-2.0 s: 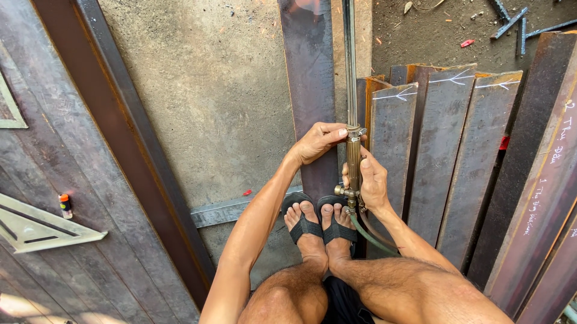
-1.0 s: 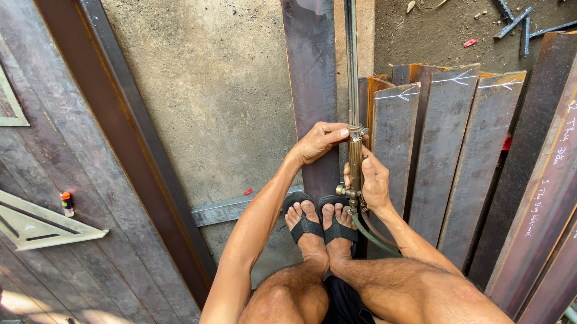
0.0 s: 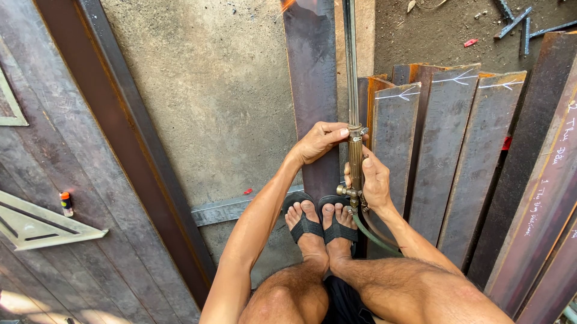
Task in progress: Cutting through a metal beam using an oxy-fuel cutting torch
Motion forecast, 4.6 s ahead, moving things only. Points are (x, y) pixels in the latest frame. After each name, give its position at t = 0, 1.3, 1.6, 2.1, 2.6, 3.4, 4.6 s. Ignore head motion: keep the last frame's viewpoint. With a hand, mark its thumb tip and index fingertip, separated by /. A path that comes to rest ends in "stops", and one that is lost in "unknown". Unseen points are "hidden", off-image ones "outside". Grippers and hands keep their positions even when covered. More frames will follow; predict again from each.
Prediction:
brass oxy-fuel cutting torch with hoses: (355, 128) (355, 127) (354, 128) (355, 128) (385, 128) (432, 148) (450, 243)
left hand: (352, 133)/(361, 127) (353, 132)/(361, 127) (353, 133)/(362, 127) (353, 133)/(362, 127) (306, 154)/(326, 152) (163, 176)/(169, 160) (122, 182)/(100, 170)
right hand: (367, 159)/(354, 143) (367, 158)/(355, 142) (368, 159)/(355, 143) (368, 159)/(354, 143) (406, 168)/(376, 143) (454, 151)/(440, 117) (457, 260)/(422, 253)

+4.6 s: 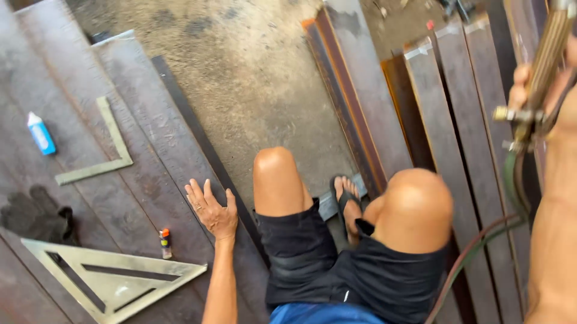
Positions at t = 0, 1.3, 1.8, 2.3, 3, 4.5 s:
brass oxy-fuel cutting torch with hoses: (552, 40) (396, 77) (396, 82) (390, 83) stops
left hand: (226, 190)/(207, 182) (391, 81)/(402, 80) (408, 97)/(407, 83) (404, 102)/(400, 90) (410, 100)/(401, 90) (408, 100)/(400, 91)
right hand: (564, 44)/(533, 70) (418, 98)/(401, 91) (416, 104)/(402, 96) (409, 103)/(392, 107) (412, 92)/(394, 110) (410, 94)/(393, 109)

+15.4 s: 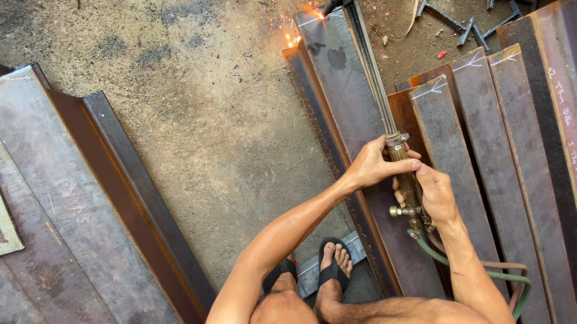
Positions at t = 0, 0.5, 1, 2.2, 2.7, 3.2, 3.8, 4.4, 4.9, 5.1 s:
right hand: (420, 159)/(398, 177) (420, 159)/(398, 176) (420, 159)/(397, 175) (418, 163)/(397, 176) (418, 160)/(396, 175) (418, 161)/(397, 175) (418, 164)/(397, 172) (418, 163)/(396, 167) stops

